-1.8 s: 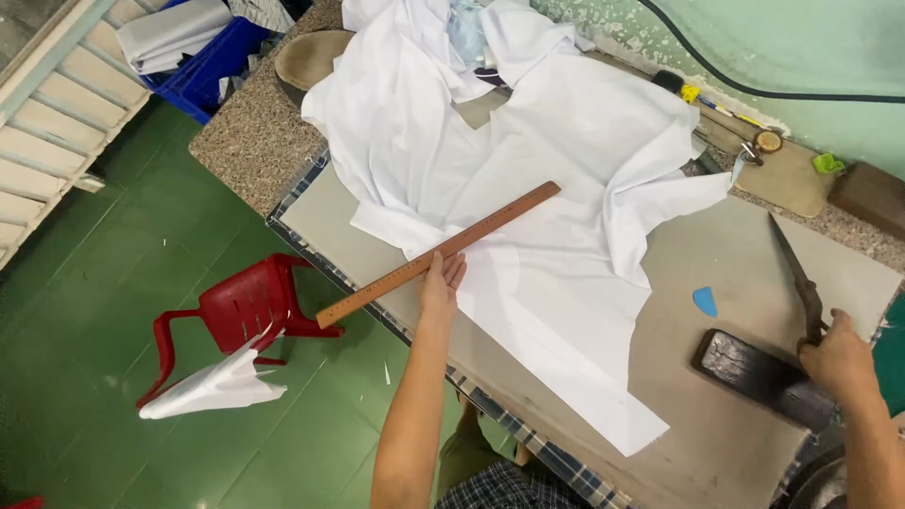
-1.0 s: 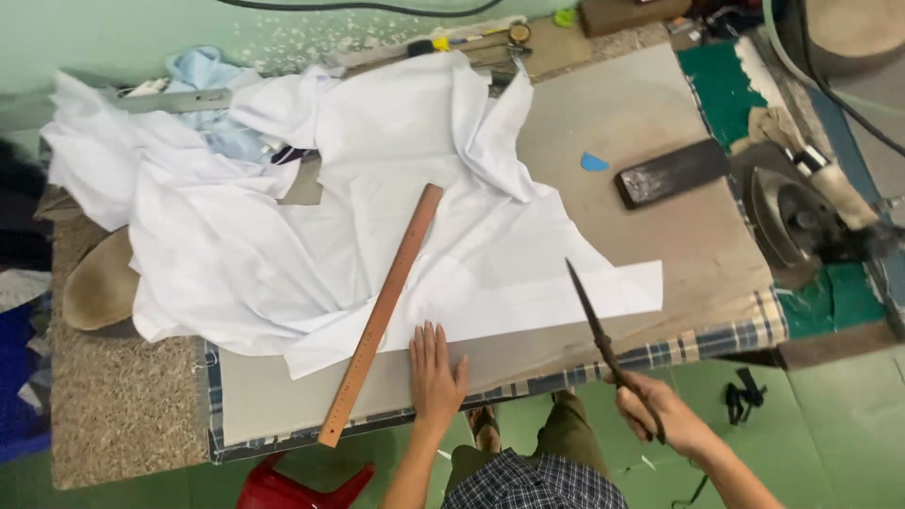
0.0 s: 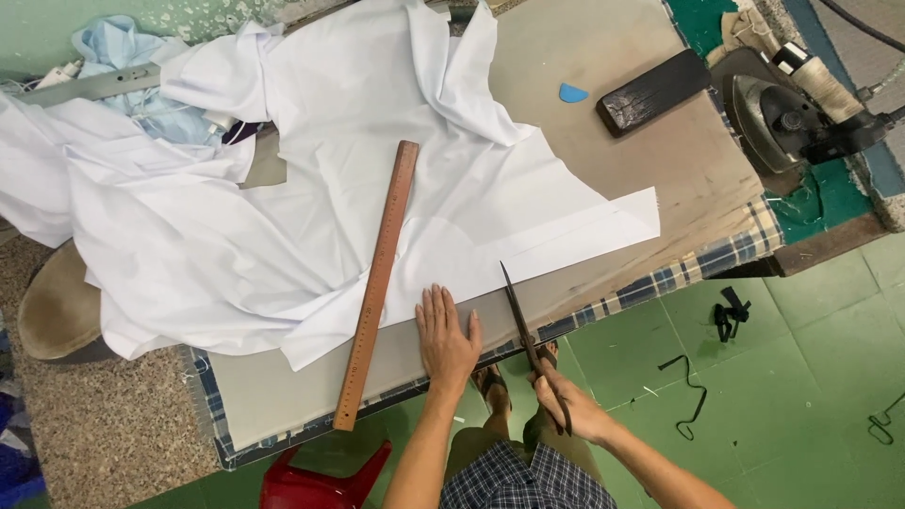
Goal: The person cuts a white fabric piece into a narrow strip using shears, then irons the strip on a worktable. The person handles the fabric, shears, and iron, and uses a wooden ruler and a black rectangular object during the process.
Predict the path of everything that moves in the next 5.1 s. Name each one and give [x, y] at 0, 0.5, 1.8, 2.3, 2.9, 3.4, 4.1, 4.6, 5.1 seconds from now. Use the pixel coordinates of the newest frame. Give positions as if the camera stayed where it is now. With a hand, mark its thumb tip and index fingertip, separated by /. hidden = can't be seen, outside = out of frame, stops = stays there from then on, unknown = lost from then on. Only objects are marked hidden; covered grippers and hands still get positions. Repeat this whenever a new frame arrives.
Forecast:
large dark metal shears: [530, 344] [526, 341] [656, 295] [655, 287] [654, 290] [653, 270] [870, 301] [867, 82] outside
black rectangular block: [652, 93] [652, 93] [652, 93] [652, 93] [652, 93] [652, 93] [652, 93] [652, 93] [671, 42]
left hand: [475, 315]/[443, 288] [476, 315]/[444, 289] [540, 300]/[507, 268] [540, 297]/[507, 265] [540, 296]/[508, 263] [540, 297]/[508, 264] [539, 300]/[506, 265] [611, 250]/[585, 213] [726, 29]/[679, 9]
right hand: [537, 382]/[542, 356] [528, 382]/[533, 399] [683, 335]/[654, 341] [674, 322]/[648, 327] [670, 328]/[657, 339] [669, 300]/[649, 314] [818, 325]/[814, 336] [875, 147]/outside outside/[901, 9]

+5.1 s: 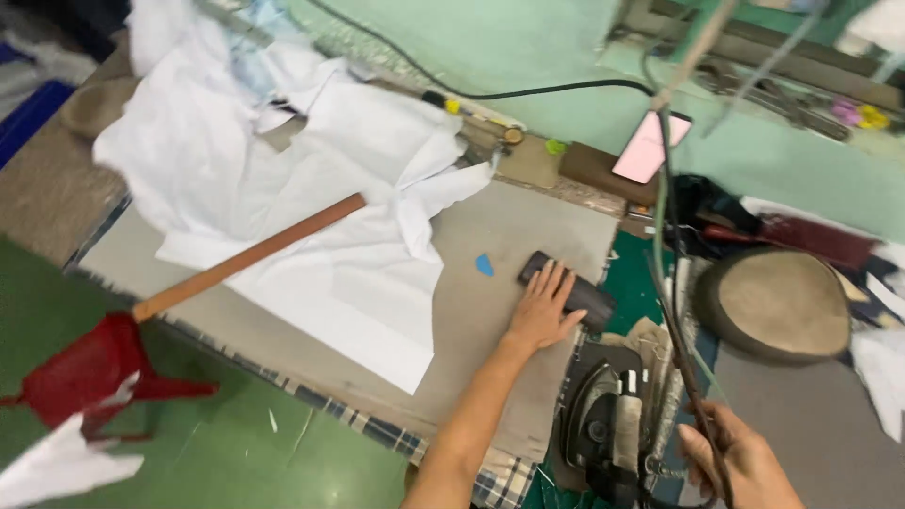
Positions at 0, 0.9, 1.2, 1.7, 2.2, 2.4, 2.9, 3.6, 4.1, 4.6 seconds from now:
large dark metal shears: [687, 376] [521, 379] [496, 379] [485, 383] [483, 385] [479, 384] [483, 385] [485, 385] [465, 378] [434, 370]
black rectangular block: [568, 293] [585, 284] stops
left hand: [583, 313]/[573, 272] [421, 414]/[383, 388] [422, 409]/[388, 383] [420, 406]/[388, 383] [423, 408]/[392, 383] [421, 406]/[389, 381] [420, 404]/[387, 381] [421, 404]/[386, 381] [406, 393]/[371, 365] [405, 392]/[372, 366]
right hand: [685, 426]/[681, 411] [544, 395]/[547, 403] [524, 392]/[526, 401] [508, 401]/[510, 411] [505, 407]/[508, 414] [496, 402]/[507, 408] [499, 404]/[512, 402] [498, 404]/[518, 393] [479, 395]/[500, 384] [440, 389]/[459, 392]

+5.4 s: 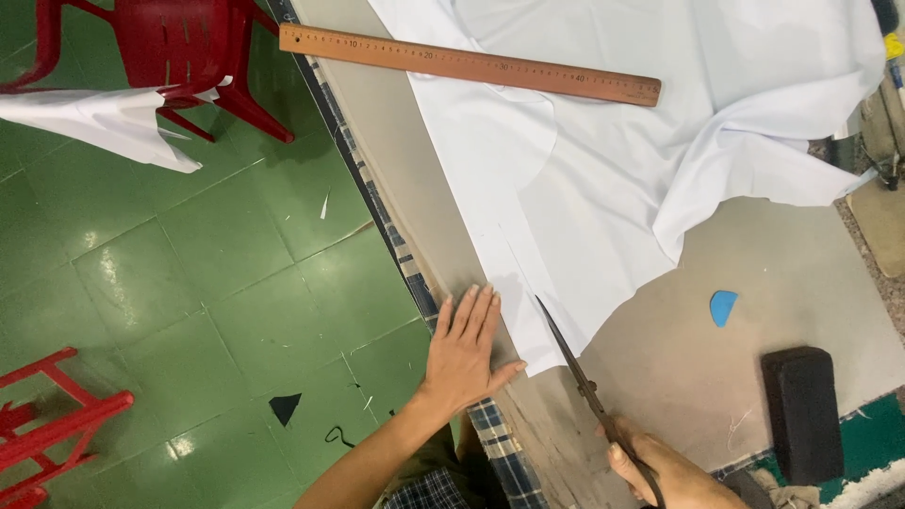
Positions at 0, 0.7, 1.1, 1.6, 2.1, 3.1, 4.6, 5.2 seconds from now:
large dark metal shears: [587, 389] [562, 351] [563, 349] [563, 346] [547, 321] [546, 314] outside [586, 469]
large white fabric piece: [619, 124] [619, 124] [619, 124] [619, 124] [619, 124] [619, 124] [598, 3] outside
left hand: [527, 365]/[498, 296] [519, 342]/[492, 278] [519, 341]/[491, 278] [513, 322]/[481, 258] [512, 319]/[482, 254] [511, 318]/[482, 254] [601, 256]/[590, 247] [512, 64]/[510, 52]
right hand: [607, 444]/[586, 442] [570, 400]/[564, 383] [571, 400]/[565, 394] [578, 397]/[565, 412] [557, 371]/[549, 372] [556, 362]/[554, 376] outside/[518, 507] [546, 468]/[537, 472]

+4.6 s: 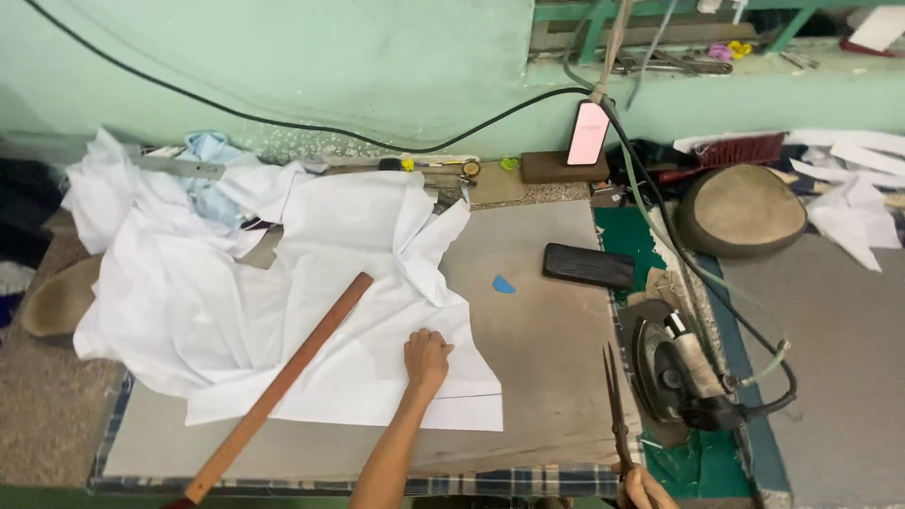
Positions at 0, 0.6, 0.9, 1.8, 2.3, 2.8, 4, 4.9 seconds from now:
large dark metal shears: [619, 427] [569, 424] [572, 386] [582, 394] [584, 395] [576, 412] [477, 475] [477, 474]
large white fabric piece: [304, 290] [216, 266] [319, 255] stops
narrow white fabric strip: [460, 413] [460, 413] [455, 414] [505, 392] [445, 402] stops
left hand: [446, 342]/[438, 347] [294, 359]/[289, 356] [416, 412]/[398, 401] [458, 406]/[462, 404] [384, 417]/[402, 393] [404, 433]/[395, 388] stops
right hand: [621, 479]/[602, 494] [551, 455]/[568, 464] [551, 419]/[578, 417] [561, 427]/[577, 428] [563, 424]/[577, 425] [554, 449]/[559, 452] outside outside

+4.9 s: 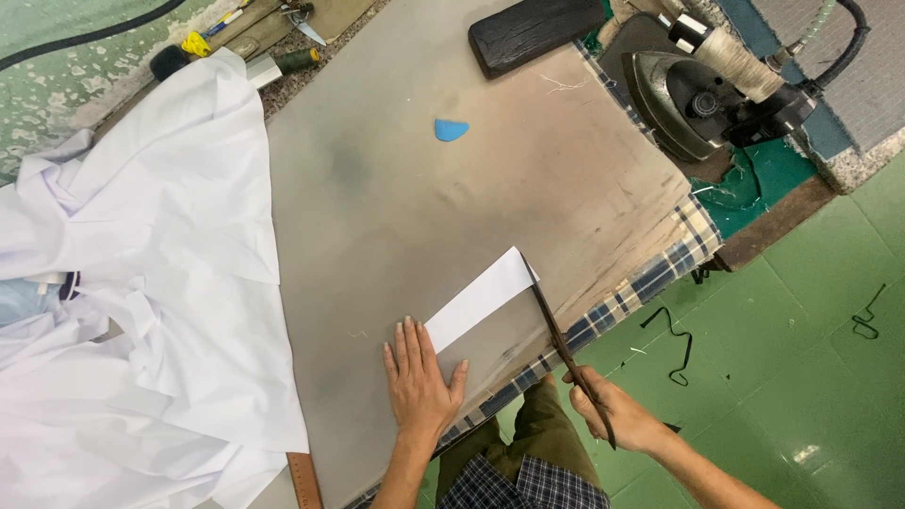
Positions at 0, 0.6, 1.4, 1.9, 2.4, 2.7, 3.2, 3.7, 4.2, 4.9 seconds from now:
large dark metal shears: [560, 342] [560, 342] [607, 312] [600, 293] [596, 294] [595, 292] [629, 293] [545, 421] [520, 409] [516, 404]
left hand: [465, 363]/[420, 324] [465, 363]/[420, 324] [465, 361]/[417, 330] [466, 350]/[411, 334] [464, 351]/[411, 334] [464, 350]/[411, 334] [462, 357]/[408, 340] [413, 343]/[381, 302] [425, 340]/[392, 297] [426, 340]/[393, 298]
right hand: [571, 392]/[559, 385] [569, 392]/[565, 400] [643, 350]/[630, 353] [638, 330]/[626, 331] [632, 333]/[640, 340] [633, 331]/[643, 338] [648, 337]/[641, 346] [561, 472]/[548, 481] [532, 465]/[510, 460] [520, 462]/[504, 458]

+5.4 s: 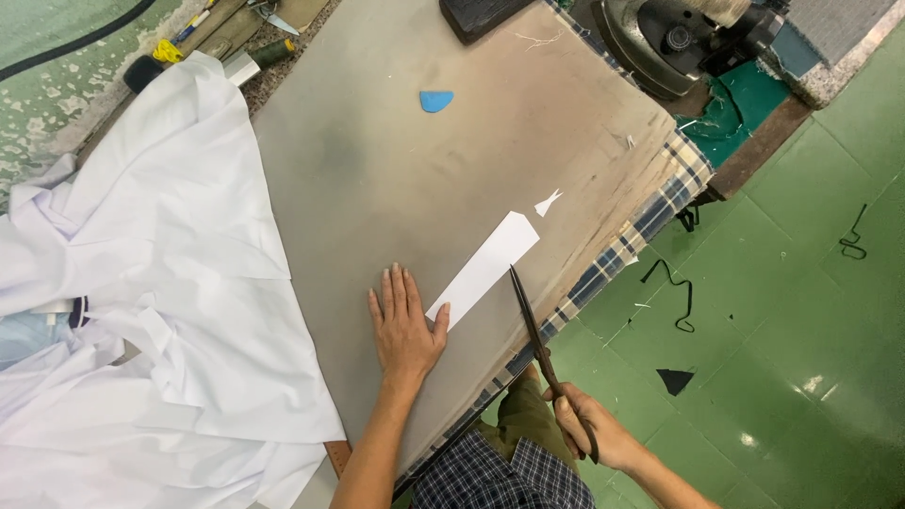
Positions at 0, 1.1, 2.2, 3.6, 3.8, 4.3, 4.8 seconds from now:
large dark metal shears: [543, 353] [579, 311] [548, 352] [543, 353] [543, 353] [589, 356] [626, 255]
narrow white fabric strip: [484, 269] [484, 269] [484, 269] [484, 269] [484, 269] [483, 266] [437, 247]
left hand: [446, 305]/[406, 271] [446, 307]/[407, 272] [446, 306]/[407, 271] [446, 305]/[407, 271] [446, 306]/[408, 270] [444, 308]/[424, 307] [436, 294]/[419, 294]
right hand: [556, 404]/[538, 406] [599, 352]/[572, 366] [565, 406]/[547, 407] [553, 406]/[541, 405] [553, 407]/[541, 405] [612, 405]/[588, 400] [670, 276]/[660, 277]

